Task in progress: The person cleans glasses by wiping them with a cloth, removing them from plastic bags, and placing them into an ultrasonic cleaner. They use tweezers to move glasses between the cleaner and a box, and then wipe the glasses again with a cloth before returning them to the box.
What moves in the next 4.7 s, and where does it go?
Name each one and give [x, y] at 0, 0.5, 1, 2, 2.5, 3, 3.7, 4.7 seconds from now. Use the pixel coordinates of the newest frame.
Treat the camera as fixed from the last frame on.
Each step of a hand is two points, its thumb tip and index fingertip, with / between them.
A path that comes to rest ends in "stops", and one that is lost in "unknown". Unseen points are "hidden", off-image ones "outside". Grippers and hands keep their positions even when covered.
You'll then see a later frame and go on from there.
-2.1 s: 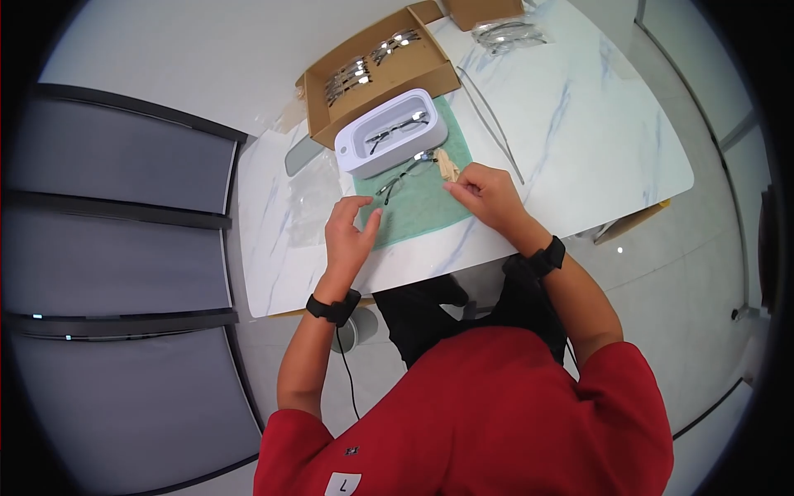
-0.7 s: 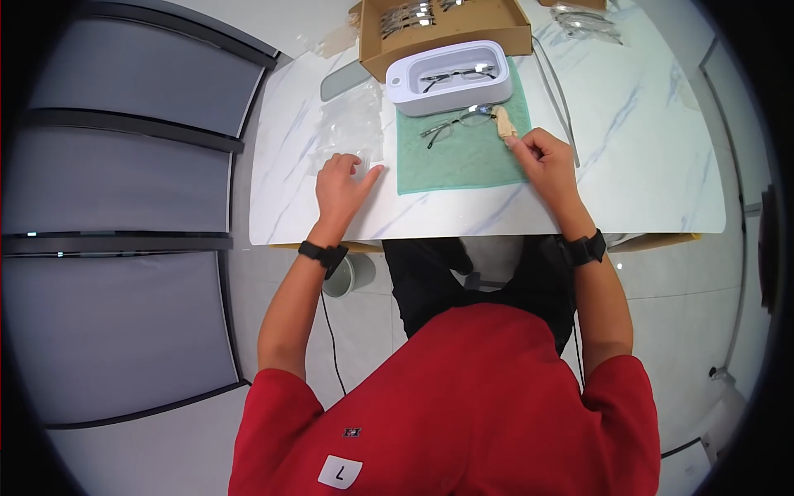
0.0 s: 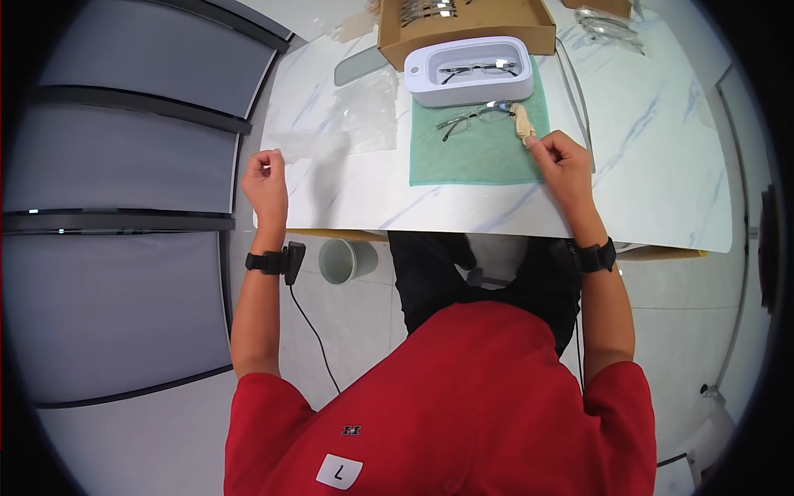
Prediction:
dark thin-framed glasses: [475, 117] [475, 117] [475, 117] [475, 117] [471, 117] [445, 119] [451, 150] [446, 146]
long metal tweezers: [579, 103] [579, 103] [571, 91] [563, 156] [527, 117] [507, 127] [602, 69] [474, 124]
clear plastic bag: [304, 145] [344, 156] [349, 156] stops
left hand: [274, 151]/[277, 156] [353, 169]/[349, 172] [371, 174]/[366, 174] [368, 178]/[361, 174] stops
right hand: [529, 141]/[543, 154] [538, 134]/[547, 148] [560, 123]/[573, 112] [593, 185]/[574, 151] [556, 126]/[527, 106] [554, 136]/[522, 115] [643, 134]/[642, 107] [482, 145]/[465, 135]

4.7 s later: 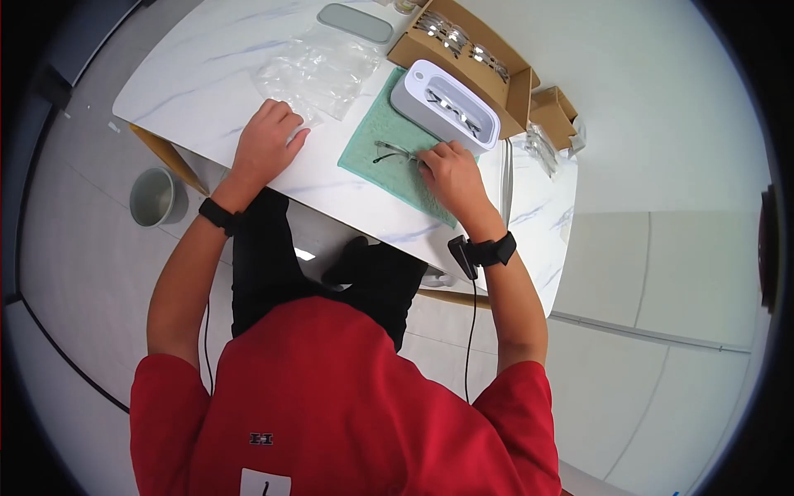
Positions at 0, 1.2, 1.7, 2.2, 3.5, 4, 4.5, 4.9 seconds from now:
right hand: [428, 172]/[422, 156] [419, 168]/[429, 155] [413, 167]/[412, 165] [405, 168]/[404, 171] [413, 164]/[411, 163] [418, 162]/[417, 161] [421, 159]/[419, 158] [420, 156]/[419, 156]

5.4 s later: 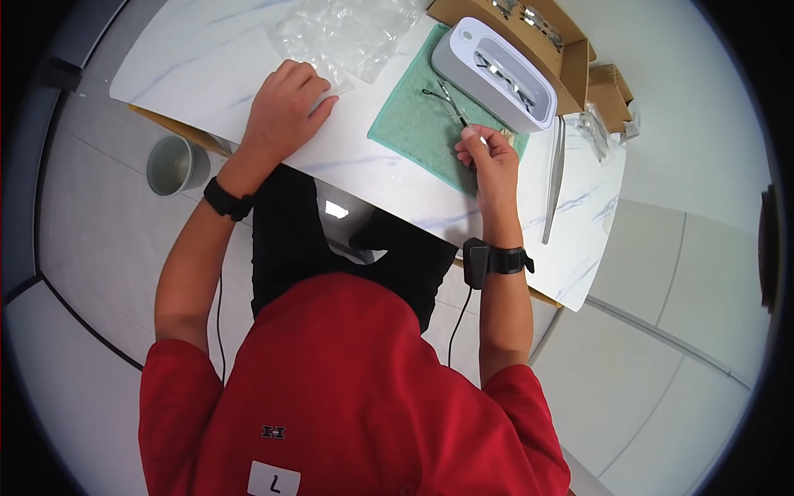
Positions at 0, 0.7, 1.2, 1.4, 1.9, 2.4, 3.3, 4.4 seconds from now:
dark thin-framed glasses: [459, 115] [452, 123] [451, 120] [454, 120] [460, 121] [450, 127] [448, 131] [446, 134]
left hand: [329, 96]/[325, 87] [330, 99]/[325, 91] [331, 97]/[328, 93] [332, 98]/[328, 95] [334, 97]/[327, 93] [337, 96]/[333, 97] stops
right hand: [465, 131]/[464, 129] [455, 143]/[460, 134] [458, 148]/[467, 136] [459, 150]/[469, 137] [470, 151]/[477, 144] [463, 158]/[475, 148] [459, 159]/[473, 151] [458, 162]/[472, 152]

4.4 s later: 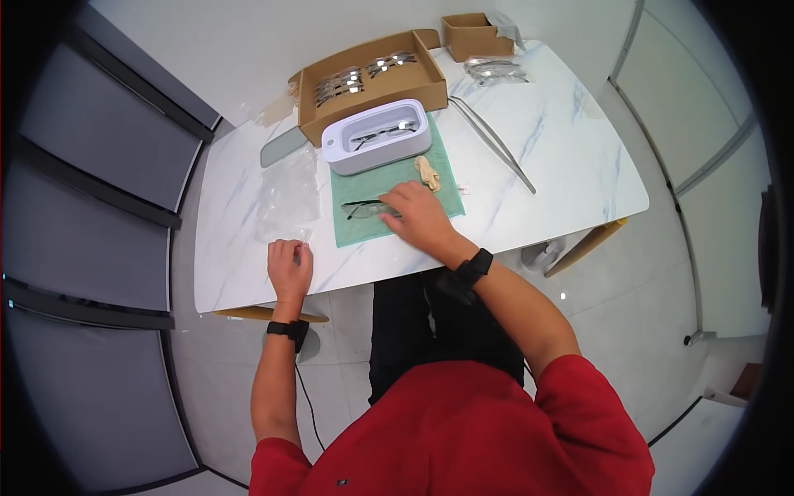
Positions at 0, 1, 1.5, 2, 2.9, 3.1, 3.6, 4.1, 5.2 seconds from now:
dark thin-framed glasses: [372, 207] [370, 218] [374, 227] stops
thin metal-framed glasses: [383, 133] [383, 133] [383, 133] [383, 133] [383, 133] [383, 133] [383, 126] [377, 164] [394, 186]
long metal tweezers: [495, 141] [495, 141] [495, 141] [495, 141] [454, 122] [442, 122] [441, 116] [452, 155] [423, 46]
small beige wiping cloth: [427, 172] [427, 172] [420, 173] [444, 186] stops
right hand: [385, 217]/[385, 203] [378, 226]/[375, 214] [418, 188]/[417, 165] [455, 186]/[456, 168] [485, 133]/[473, 117] [474, 131]/[459, 117] [473, 119]/[457, 109] [488, 162]/[469, 146] [445, 40]/[445, 38]

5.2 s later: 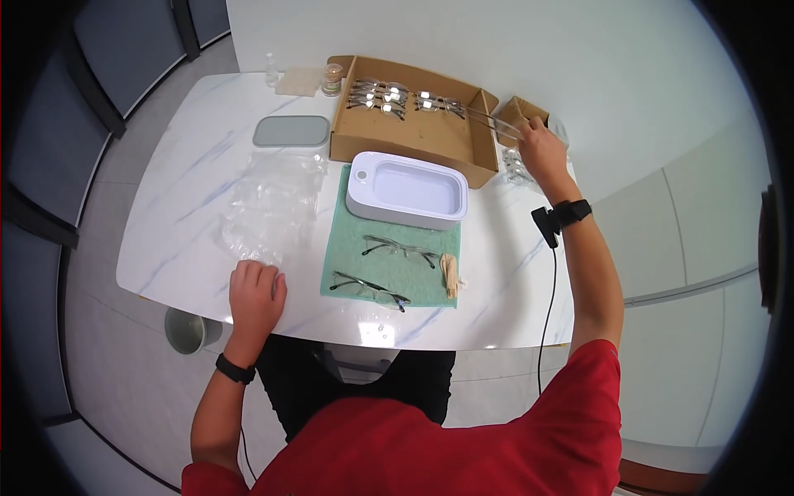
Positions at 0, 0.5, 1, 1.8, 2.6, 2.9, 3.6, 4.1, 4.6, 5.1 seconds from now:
thin-framed glasses with dark tips: [439, 107] [439, 107] [437, 107] [437, 112] [415, 193] stops
long metal tweezers: [496, 123] [496, 120] [486, 119] [515, 164] [589, 204] [525, 226] [496, 229] [498, 245] stops
left hand: [279, 277]/[275, 273] [281, 277]/[276, 270] [280, 277]/[274, 271] [279, 279]/[273, 274] [281, 278]/[275, 273] [281, 278]/[277, 273] [282, 278]/[279, 275] [282, 281]/[284, 271] [345, 293]/[353, 273] [355, 296]/[357, 280]
right hand: [525, 137]/[525, 134] [523, 132]/[522, 131] [511, 131]/[513, 130] [557, 201]/[556, 183] [577, 251]/[583, 238] [523, 265]/[531, 258] [494, 255]/[502, 251] [478, 274]/[494, 260] [451, 275]/[455, 268] [454, 273]/[457, 268]

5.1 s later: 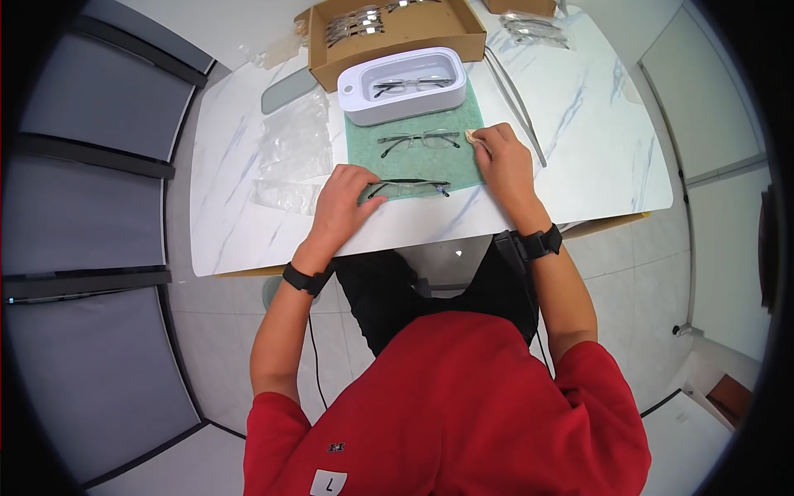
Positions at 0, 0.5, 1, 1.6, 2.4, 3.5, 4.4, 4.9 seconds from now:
dark thin-framed glasses: [408, 187] [392, 148] [383, 145] [401, 146] [401, 162] [394, 195] [352, 199] [352, 207]
small beige wiping cloth: [474, 139] [401, 160] [431, 123] [380, 173] [440, 170] stops
left hand: [379, 197]/[374, 181] [375, 176]/[368, 161] [363, 172]/[360, 160] [358, 179]/[377, 177] [356, 192]/[360, 183] [307, 214]/[303, 217] [314, 217]/[318, 217] [315, 217]/[319, 216]
right hand: [477, 144]/[477, 138] [418, 170]/[412, 154] [439, 133]/[435, 120] [398, 182]/[389, 171] [442, 155]/[439, 141] [422, 199]/[420, 187] [381, 223]/[379, 213] [380, 230]/[380, 222]

